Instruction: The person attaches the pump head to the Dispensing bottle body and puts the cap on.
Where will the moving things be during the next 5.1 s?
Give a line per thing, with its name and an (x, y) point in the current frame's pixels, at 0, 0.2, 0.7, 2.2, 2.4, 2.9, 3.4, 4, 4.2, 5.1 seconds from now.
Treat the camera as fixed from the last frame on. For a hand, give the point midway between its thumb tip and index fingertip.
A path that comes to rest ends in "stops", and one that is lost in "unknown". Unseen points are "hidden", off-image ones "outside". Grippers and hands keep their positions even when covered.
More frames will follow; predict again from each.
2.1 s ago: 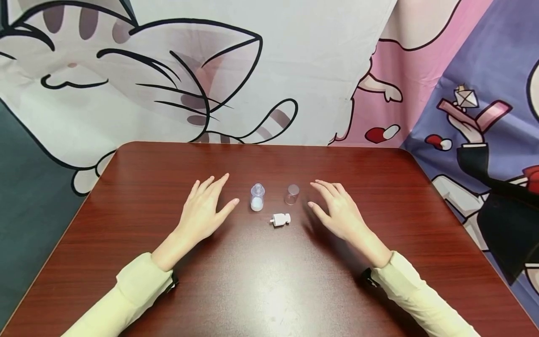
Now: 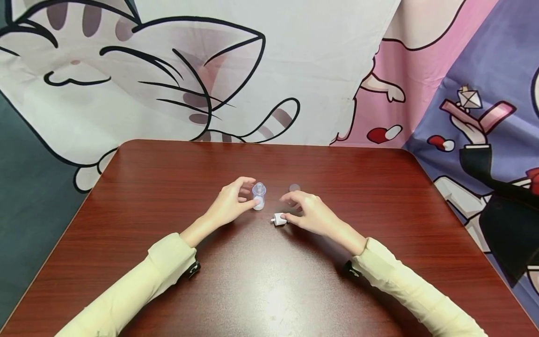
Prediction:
right hand: (282, 209) (281, 211) (279, 214) (278, 220) (278, 220) (279, 221) (279, 220) stops

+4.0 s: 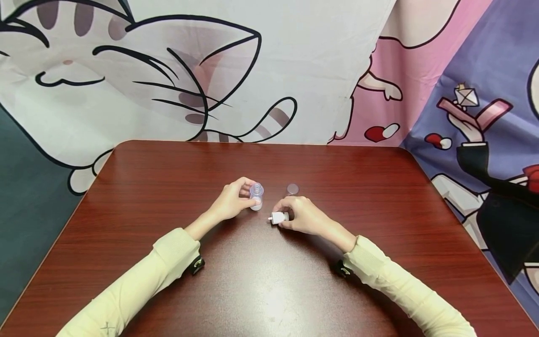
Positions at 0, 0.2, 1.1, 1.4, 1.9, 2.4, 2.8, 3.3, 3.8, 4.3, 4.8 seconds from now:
white pump head: (278, 217) (278, 217) (277, 213) (280, 211) (282, 208) (282, 205) (280, 203) (278, 201) (275, 198) (273, 196) (271, 193)
right hand: (276, 219) (276, 219) (275, 217) (278, 214) (280, 211) (279, 208) (277, 205) (275, 202) (272, 199) (270, 197) (267, 194)

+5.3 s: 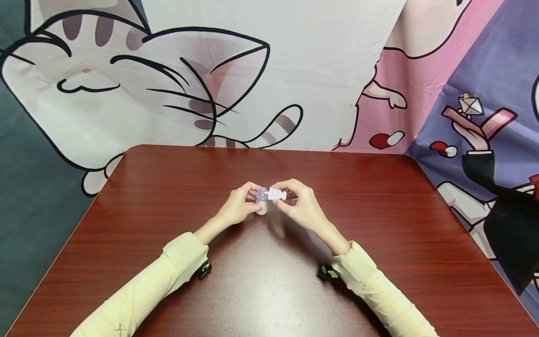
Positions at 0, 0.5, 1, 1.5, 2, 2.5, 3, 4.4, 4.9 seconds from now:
white pump head: (275, 194) (274, 193) (273, 192) (272, 191) (271, 190) (270, 190) (269, 189) (265, 188) (263, 187)
right hand: (273, 195) (270, 194) (270, 193) (269, 193) (268, 192) (268, 190) (269, 189) (264, 187) (261, 185)

